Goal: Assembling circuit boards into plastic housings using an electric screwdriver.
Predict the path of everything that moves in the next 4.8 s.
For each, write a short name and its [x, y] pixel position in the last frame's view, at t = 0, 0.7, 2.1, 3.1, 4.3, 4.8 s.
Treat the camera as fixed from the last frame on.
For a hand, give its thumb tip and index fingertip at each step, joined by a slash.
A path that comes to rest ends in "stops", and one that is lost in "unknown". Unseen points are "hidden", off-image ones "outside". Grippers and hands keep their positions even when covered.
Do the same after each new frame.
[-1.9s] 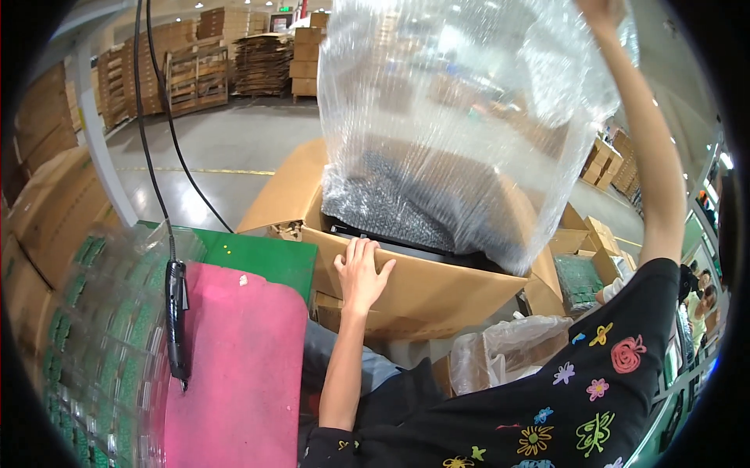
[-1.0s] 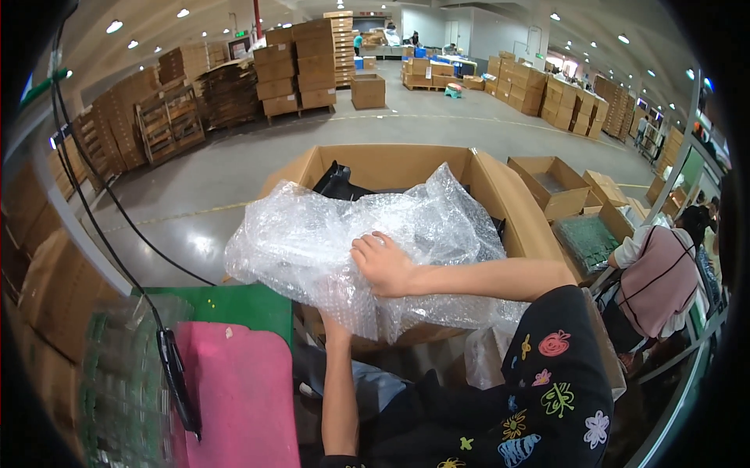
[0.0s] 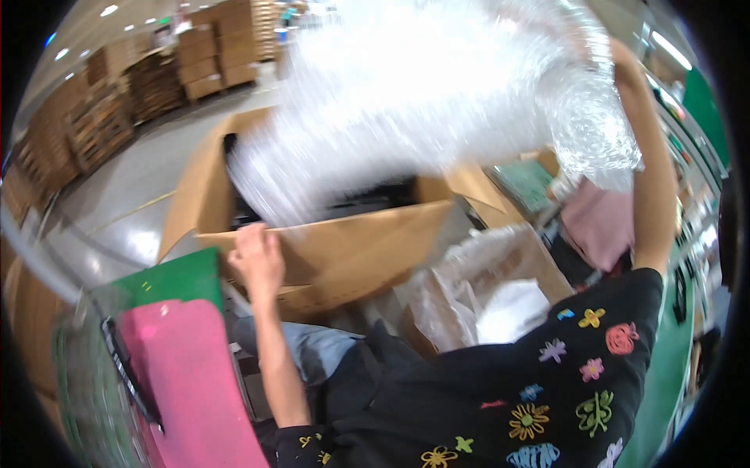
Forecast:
clear plastic bubble wrap: [434, 99] [492, 309] hidden hidden hidden hidden
black plastic housing: hidden [336, 180] [174, 290] [203, 416] [208, 431] [208, 431]
green circuit board: hidden hidden hidden [61, 394] [151, 451] [189, 444]
left hand: [274, 235]/[266, 226] [258, 245]/[250, 236] [193, 410]/[147, 395] outside [193, 467]/[154, 462] [225, 466]/[193, 461]
right hand: [586, 71]/[572, 34] [467, 340]/[467, 334] [201, 185]/[210, 181] [78, 378]/[68, 382] [173, 406]/[138, 409] [206, 406]/[175, 413]

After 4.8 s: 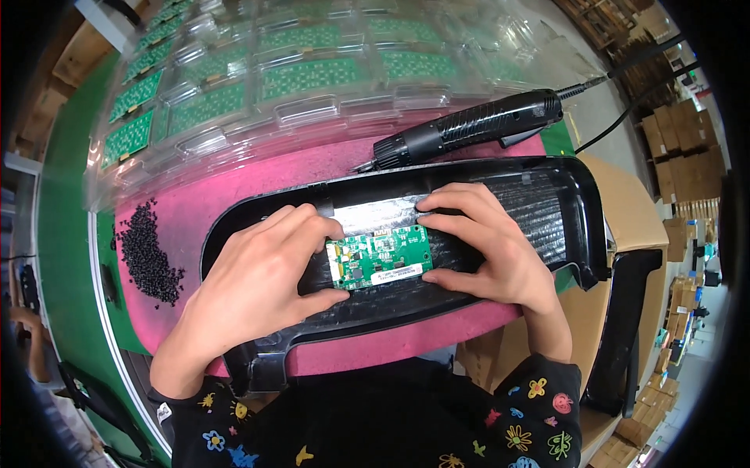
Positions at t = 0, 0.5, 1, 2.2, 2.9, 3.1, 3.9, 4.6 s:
black electric screwdriver: [466, 129] [466, 129] [481, 113] [529, 227] [485, 277] [509, 271] [552, 201] [519, 320]
left hand: [333, 292]/[336, 237] [335, 282]/[324, 223] [191, 286]/[188, 267] [327, 255]/[320, 236] [335, 283]/[329, 258] [337, 281]/[329, 260] [334, 278]/[341, 264] [345, 294]/[337, 275]
right hand: [437, 274]/[428, 221] [468, 245]/[467, 183] [549, 98]/[563, 61] [674, 260]/[638, 159] [595, 386]/[595, 250] [634, 344]/[614, 218] [598, 217]/[526, 147] unknown

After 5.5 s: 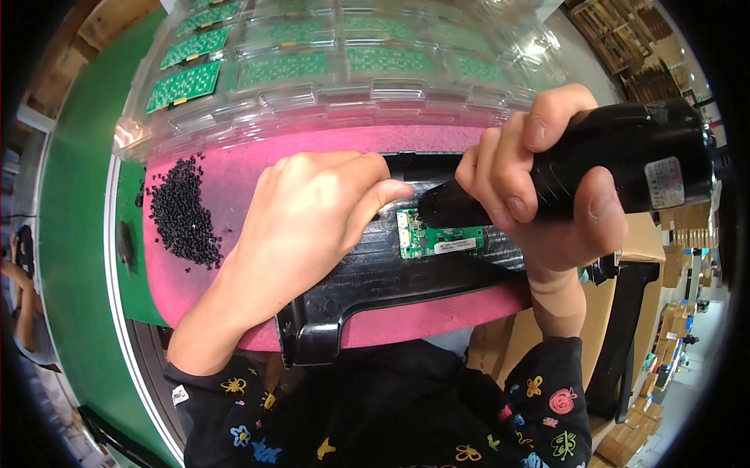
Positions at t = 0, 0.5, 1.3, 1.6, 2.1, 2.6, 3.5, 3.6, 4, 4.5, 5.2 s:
black plastic housing: [434, 243] [435, 242] [438, 247] [438, 247] [438, 245] [426, 246] [437, 242] [437, 242] [437, 242] [437, 242] [453, 233]
black electric screwdriver: [568, 170] [558, 137] [575, 221] [568, 220] [570, 226] [556, 233] [579, 245] [586, 246] [584, 253] [612, 228] [569, 150]
left hand: [391, 192]/[373, 190] [373, 209]/[366, 198] [412, 235]/[406, 214] [411, 231]/[408, 211] [393, 190]/[391, 175] [385, 202]/[379, 186] [408, 231]/[408, 218] [411, 237]/[410, 221] [423, 252]/[420, 222] [400, 244]/[405, 202] [368, 172]/[369, 149]
right hand: [618, 178]/[542, 120] [523, 164]/[472, 122] [689, 242]/[647, 187] [680, 256]/[639, 190] [641, 259]/[563, 185] [510, 346]/[493, 221] [683, 302]/[640, 226] [689, 300]/[656, 231] [682, 320]/[655, 233] [660, 249]/[609, 195] [620, 132]/[604, 126]

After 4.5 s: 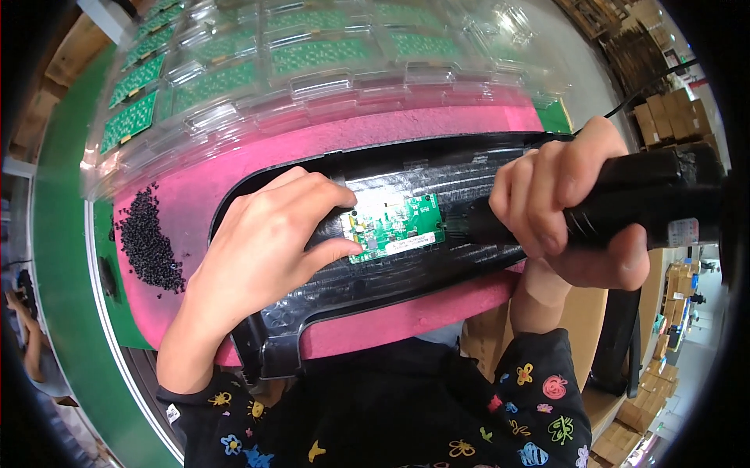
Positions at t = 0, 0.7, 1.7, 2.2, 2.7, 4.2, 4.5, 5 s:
black plastic housing: [393, 240] [398, 230] [429, 315] [59, 372] [52, 320] [68, 391] stops
green circuit board: [394, 228] [394, 228] [371, 322] [65, 386] [56, 321] [73, 394] stops
black electric screwdriver: [586, 205] [534, 117] [507, 102] stops
black plastic housing: [615, 333] [615, 333] [615, 333] [615, 333] [615, 333] [632, 217] [476, 227] [434, 214]
left hand: [346, 248]/[342, 204] [299, 179]/[295, 155] [244, 307]/[217, 300] [122, 422]/[110, 404] [74, 318]/[73, 310] [395, 170]/[406, 148] [347, 192]/[354, 154] [316, 169]/[318, 153]
right hand: [647, 239]/[571, 167] [588, 88]/[568, 84] outside unknown

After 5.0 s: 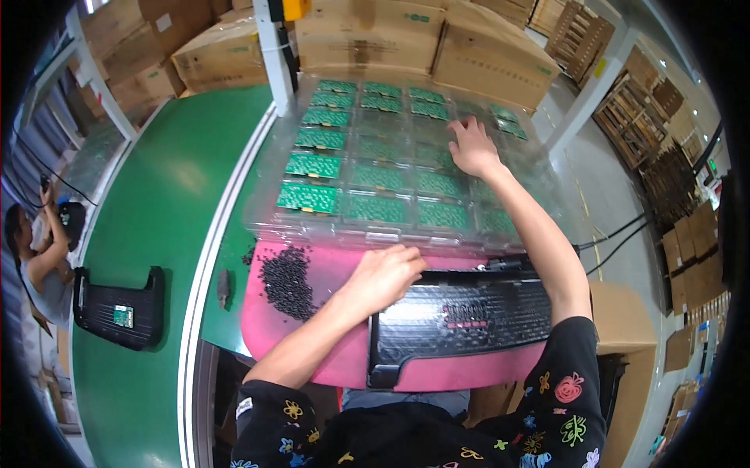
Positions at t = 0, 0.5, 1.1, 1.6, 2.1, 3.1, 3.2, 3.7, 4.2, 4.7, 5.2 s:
black electric screwdriver: [521, 261] [521, 261] [521, 261] [521, 261] [521, 261] [528, 243] [525, 232] [523, 276] [524, 290] [535, 305] [531, 312]
green circuit board: [429, 110] [427, 104] [463, 274] [468, 310] [458, 313] [453, 310] [457, 312] [451, 311] stops
left hand: [415, 277]/[418, 268] [415, 278]/[419, 270] [432, 290]/[444, 252] [434, 326]/[447, 294] [428, 328]/[437, 299] [430, 327]/[435, 295] [432, 319]/[435, 291] [442, 321]/[445, 309] [426, 311]/[432, 304] [429, 302]/[430, 297] [432, 310]/[433, 302]
right hand: [452, 148]/[452, 131] [443, 132]/[440, 113] [479, 284]/[478, 254] [487, 330]/[494, 293] [476, 331]/[480, 298] [556, 242]/[573, 229] [527, 229]/[546, 213] [563, 264]/[542, 248] [526, 305]/[518, 274] [561, 309]/[557, 279] [549, 325]/[548, 295]

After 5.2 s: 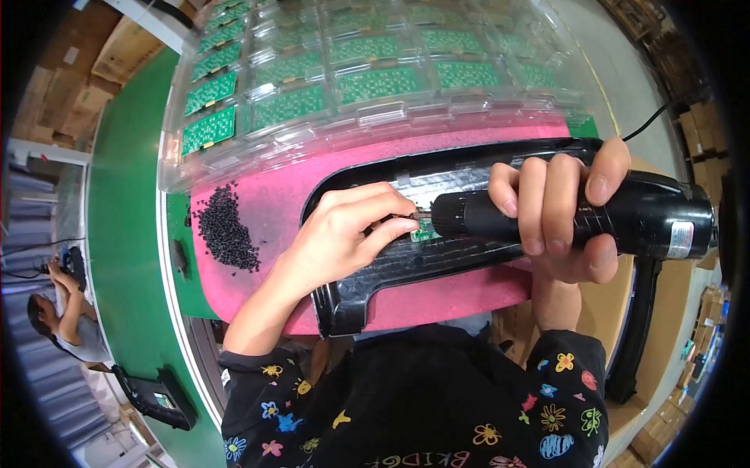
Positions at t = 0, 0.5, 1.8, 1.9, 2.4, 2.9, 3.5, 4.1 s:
black electric screwdriver: [568, 215] [597, 151] [581, 187] [571, 204] [555, 216] [543, 193] [518, 173] [537, 189]
left hand: [412, 224]/[410, 211] [398, 213]/[386, 213] [410, 236]/[403, 224] [414, 236]/[407, 221] [415, 238]/[410, 225] [393, 193]/[383, 196] [394, 196]/[388, 188] [405, 216]/[401, 204]
right hand: [614, 257]/[603, 187] [558, 162]/[550, 123] [570, 209]/[556, 155] [616, 226]/[595, 169] [607, 249]/[595, 186] [498, 211]/[521, 151] [447, 197]/[465, 150] [569, 184]/[545, 136]

